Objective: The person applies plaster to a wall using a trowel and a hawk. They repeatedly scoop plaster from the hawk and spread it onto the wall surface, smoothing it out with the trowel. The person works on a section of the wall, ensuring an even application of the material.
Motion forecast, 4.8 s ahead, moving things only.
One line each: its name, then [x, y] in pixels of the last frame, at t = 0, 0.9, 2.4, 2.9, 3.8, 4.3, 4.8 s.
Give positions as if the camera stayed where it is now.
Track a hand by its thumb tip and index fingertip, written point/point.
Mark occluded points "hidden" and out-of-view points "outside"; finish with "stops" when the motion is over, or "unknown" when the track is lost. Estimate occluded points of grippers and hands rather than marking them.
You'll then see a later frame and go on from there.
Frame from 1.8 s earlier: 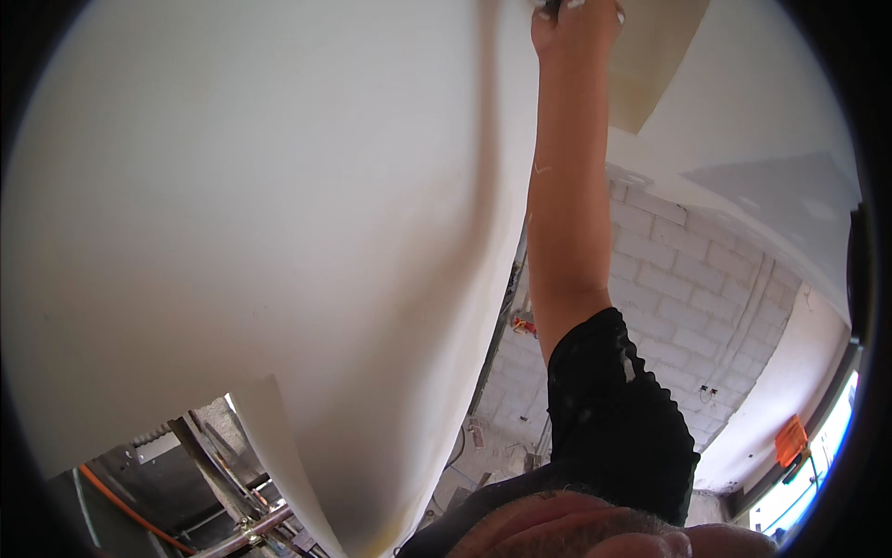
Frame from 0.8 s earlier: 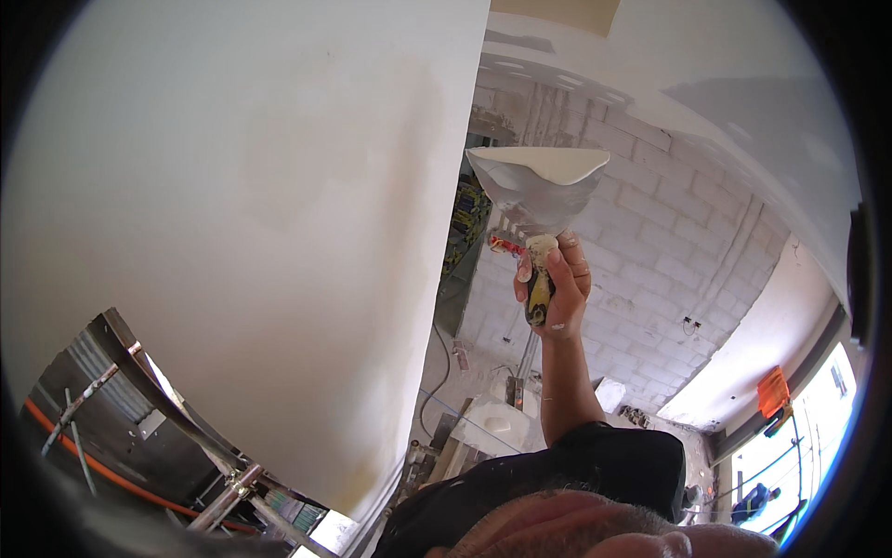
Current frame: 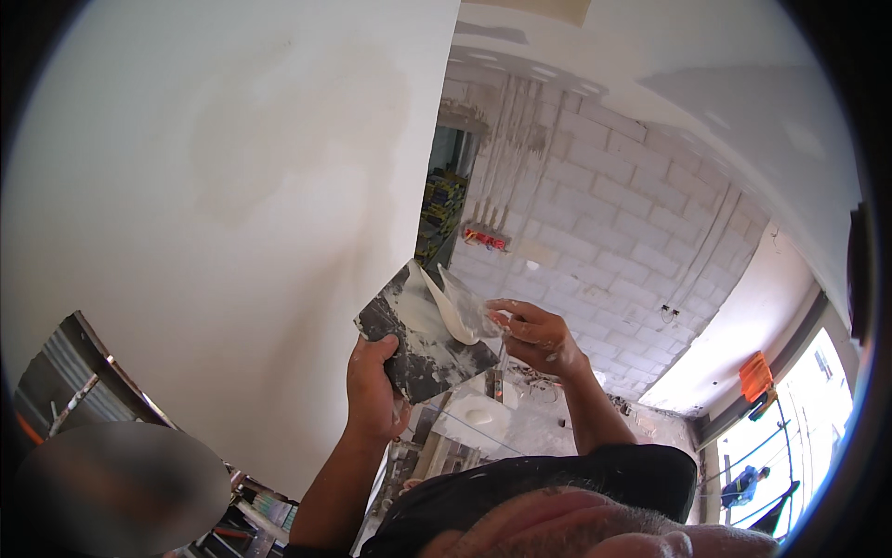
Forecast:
putty knife with yellow and black handle: [491, 318] [544, 40] outside outside outside hidden hidden
dark metal hawk with plaster: [425, 335] [428, 307] [430, 310] [432, 308] stops
left hand: [386, 334]/[399, 314] [413, 319]/[415, 303] [410, 318]/[411, 303] [412, 312]/[418, 305] [415, 309]/[420, 299] stops
right hand: [505, 337]/[496, 317] [553, 40]/[547, 35] outside outside outside outside outside

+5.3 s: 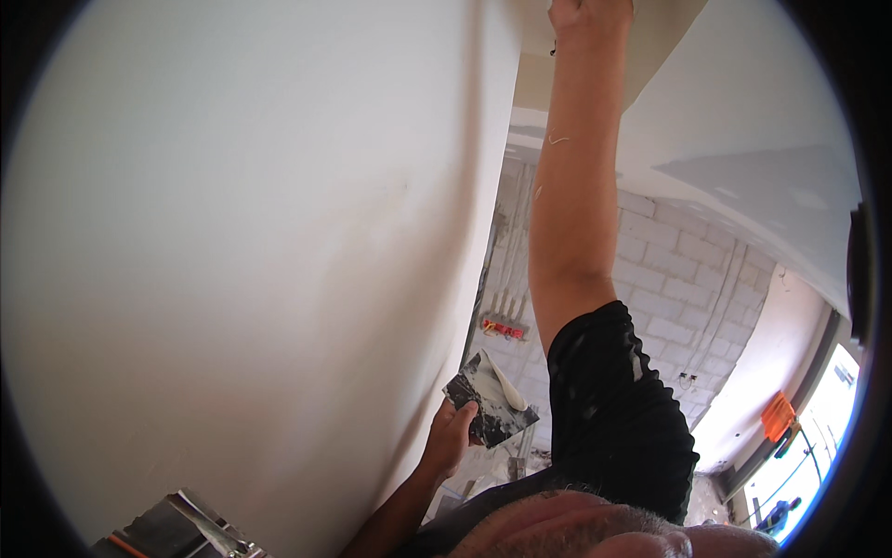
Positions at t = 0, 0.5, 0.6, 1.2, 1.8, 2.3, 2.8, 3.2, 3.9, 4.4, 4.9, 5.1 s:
putty knife with yellow and black handle: hidden hidden hidden [554, 23] [540, 397] [563, 343] [565, 92] [575, 61] [583, 63] [587, 52] [574, 57] [582, 63]
right hand: outside outside outside [580, 38]/[556, 19] [552, 413]/[547, 399] [565, 357]/[565, 337] [578, 93]/[568, 89] [585, 54]/[577, 53] [589, 50]/[583, 48] [595, 40]/[595, 41] [584, 37]/[577, 36] [591, 49]/[585, 47]

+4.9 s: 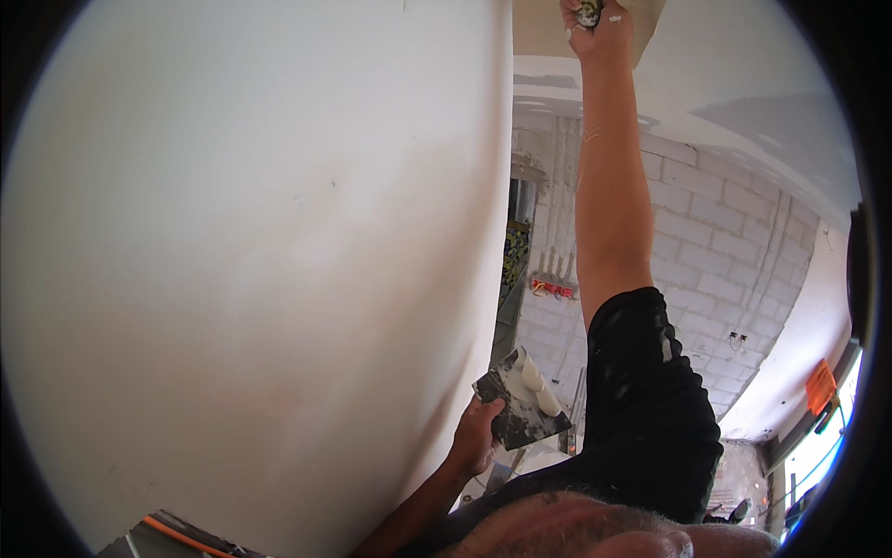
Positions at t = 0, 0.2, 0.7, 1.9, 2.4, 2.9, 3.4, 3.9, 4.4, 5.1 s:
putty knife with yellow and black handle: [588, 11] [599, 16] [606, 8] [598, 5] outside outside outside outside outside outside
right hand: outside outside outside [607, 2]/outside outside outside outside outside outside outside

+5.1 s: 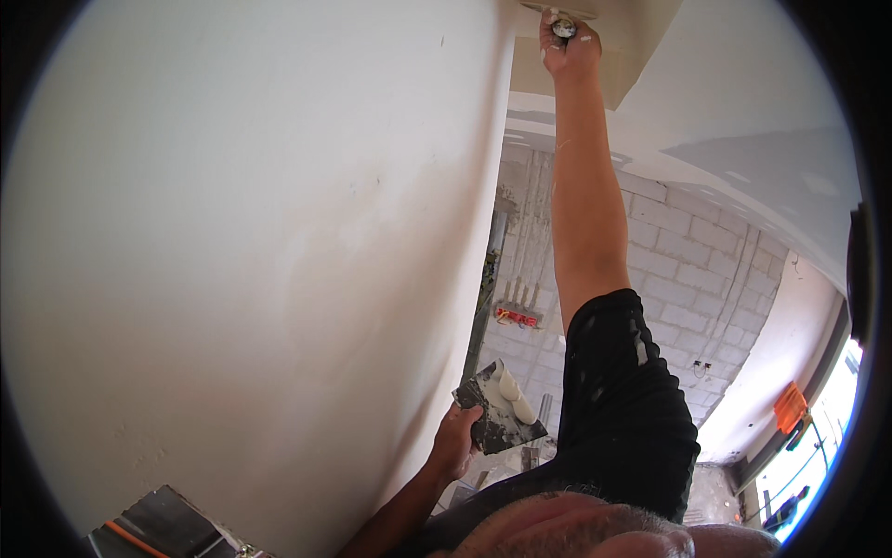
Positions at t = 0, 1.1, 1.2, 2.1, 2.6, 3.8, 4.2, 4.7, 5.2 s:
putty knife with yellow and black handle: [562, 22] [573, 3] [577, 3] [575, 4] outside outside [581, 249] [541, 404] [544, 395]
left hand: [479, 409]/[485, 395] [478, 409]/[484, 394] [479, 409]/[485, 394] [481, 408]/[487, 395] [479, 407]/[485, 395] [487, 406]/[495, 392] [477, 405]/[484, 394] [474, 406]/[488, 392] [466, 402]/[471, 382]
right hand: [568, 17]/[559, 13] outside outside outside outside outside [605, 257]/[575, 243] [554, 421]/[542, 401] [547, 410]/[541, 397]

